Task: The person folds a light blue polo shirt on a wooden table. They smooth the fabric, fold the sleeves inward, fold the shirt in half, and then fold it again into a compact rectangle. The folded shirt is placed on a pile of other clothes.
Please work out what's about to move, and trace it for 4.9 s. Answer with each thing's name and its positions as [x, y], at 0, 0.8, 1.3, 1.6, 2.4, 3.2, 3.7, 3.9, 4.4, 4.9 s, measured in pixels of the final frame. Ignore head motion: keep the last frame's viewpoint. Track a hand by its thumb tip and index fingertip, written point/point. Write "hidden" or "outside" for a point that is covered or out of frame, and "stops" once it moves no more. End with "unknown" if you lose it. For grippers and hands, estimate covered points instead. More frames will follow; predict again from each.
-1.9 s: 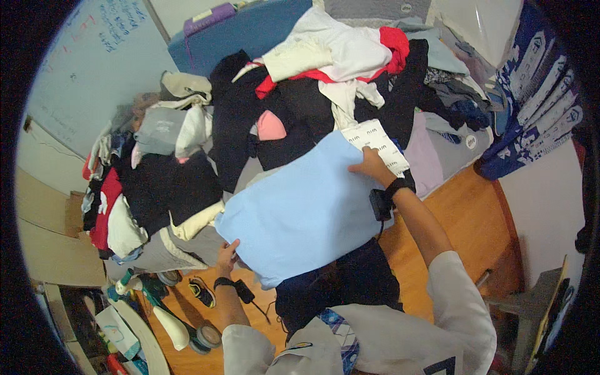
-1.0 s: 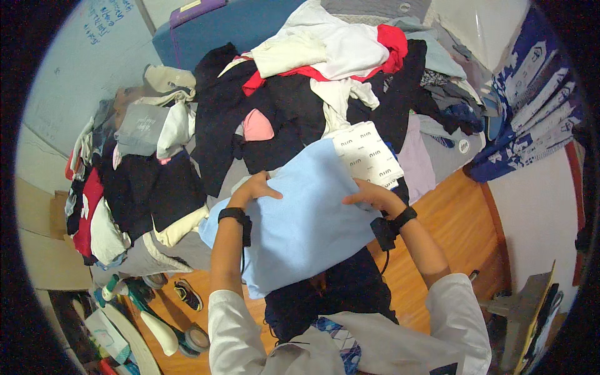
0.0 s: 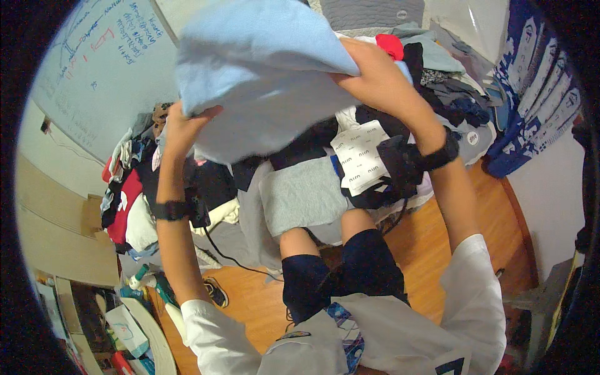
light blue garment: [262, 75] [314, 220] [287, 200] [283, 196] [286, 193] [285, 189] [283, 188] [280, 186] [283, 184] [300, 219]
left hand: [217, 118]/[210, 106] [295, 258]/[304, 247] [293, 243]/[288, 234] [272, 212]/[275, 215] [239, 209]/[251, 209] [313, 218]/[305, 195] [294, 227]/[281, 205] [292, 228]/[278, 207] [283, 227]/[278, 207] [285, 266]/[287, 247]
right hand: [337, 81]/[322, 58] [361, 257]/[355, 257] [316, 187]/[308, 190] [287, 161]/[278, 155] [385, 256]/[382, 261] [379, 221]/[374, 225] [325, 211]/[315, 202] [311, 200]/[298, 191] [307, 201]/[303, 197] [319, 242]/[316, 237]

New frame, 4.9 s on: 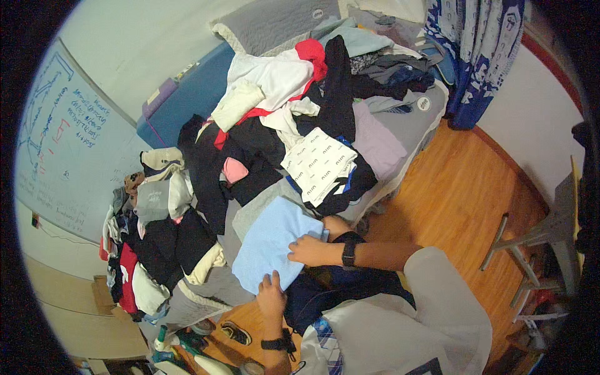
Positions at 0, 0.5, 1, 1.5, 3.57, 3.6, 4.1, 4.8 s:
light blue garment: [276, 244] [278, 248] [283, 248] [281, 252] [264, 215] [264, 215] [267, 222] [270, 215]
gray garment: [386, 104] [386, 104] [386, 104] [386, 104] [386, 104] [386, 104] [384, 112] [275, 94]
left hand: [278, 291]/[274, 272] [286, 293]/[277, 277] [295, 295]/[281, 275] [281, 293]/[268, 288] [247, 242]/[247, 238] [247, 243]/[248, 239] [250, 247]/[254, 245] [255, 244]/[260, 241]
right hand: [300, 259]/[296, 256] [320, 257]/[308, 256] [336, 235]/[329, 233] [333, 212]/[336, 207] [363, 117]/[366, 114] [371, 108]/[372, 108] [393, 105]/[395, 101] [274, 108]/[268, 104]

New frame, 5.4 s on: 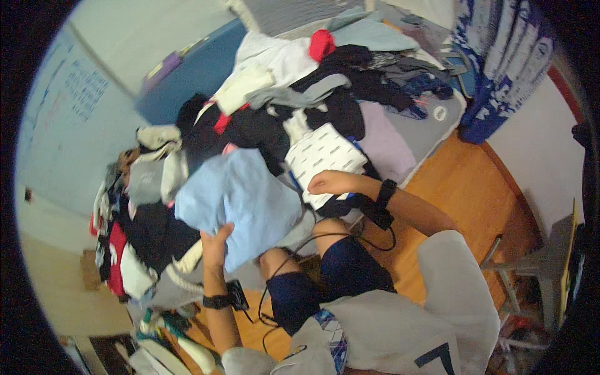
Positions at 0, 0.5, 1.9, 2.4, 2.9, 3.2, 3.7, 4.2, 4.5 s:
light blue garment: [239, 206] [246, 229] [342, 260] [313, 274] [302, 286] stops
left hand: [231, 227]/[217, 211] [215, 296]/[197, 269] [279, 285]/[286, 261] [272, 292]/[271, 276] [268, 307]/[269, 297] [271, 307]/[274, 299] [275, 312]/[279, 305] [278, 312]/[277, 304] [280, 313]/[277, 300]
right hand: [312, 191]/[311, 193] [307, 217]/[302, 222] [398, 213]/[377, 220] [367, 232]/[356, 227] [330, 268]/[327, 239] [332, 268]/[325, 242] [335, 269]/[329, 255] stops

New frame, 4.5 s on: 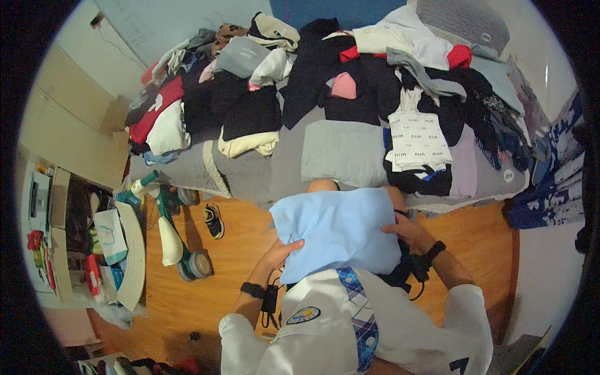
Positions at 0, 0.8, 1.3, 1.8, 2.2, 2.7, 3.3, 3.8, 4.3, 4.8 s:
light blue garment: [336, 232] [345, 210] [371, 184] [375, 199] [375, 200] [366, 198] [423, 178] [497, 209] [498, 177] [483, 179]
left hand: [302, 242]/[300, 230] [309, 209]/[306, 191] [287, 190]/[286, 169] unknown
right hand: [382, 229]/[378, 218] [387, 222]/[382, 210] [430, 216]/[422, 189] [431, 229]/[417, 195] [428, 227]/[417, 196] [428, 226]/[419, 194] [459, 216]/[457, 203] [503, 243]/[505, 242] [493, 213]/[496, 211] [484, 206]/[483, 204]

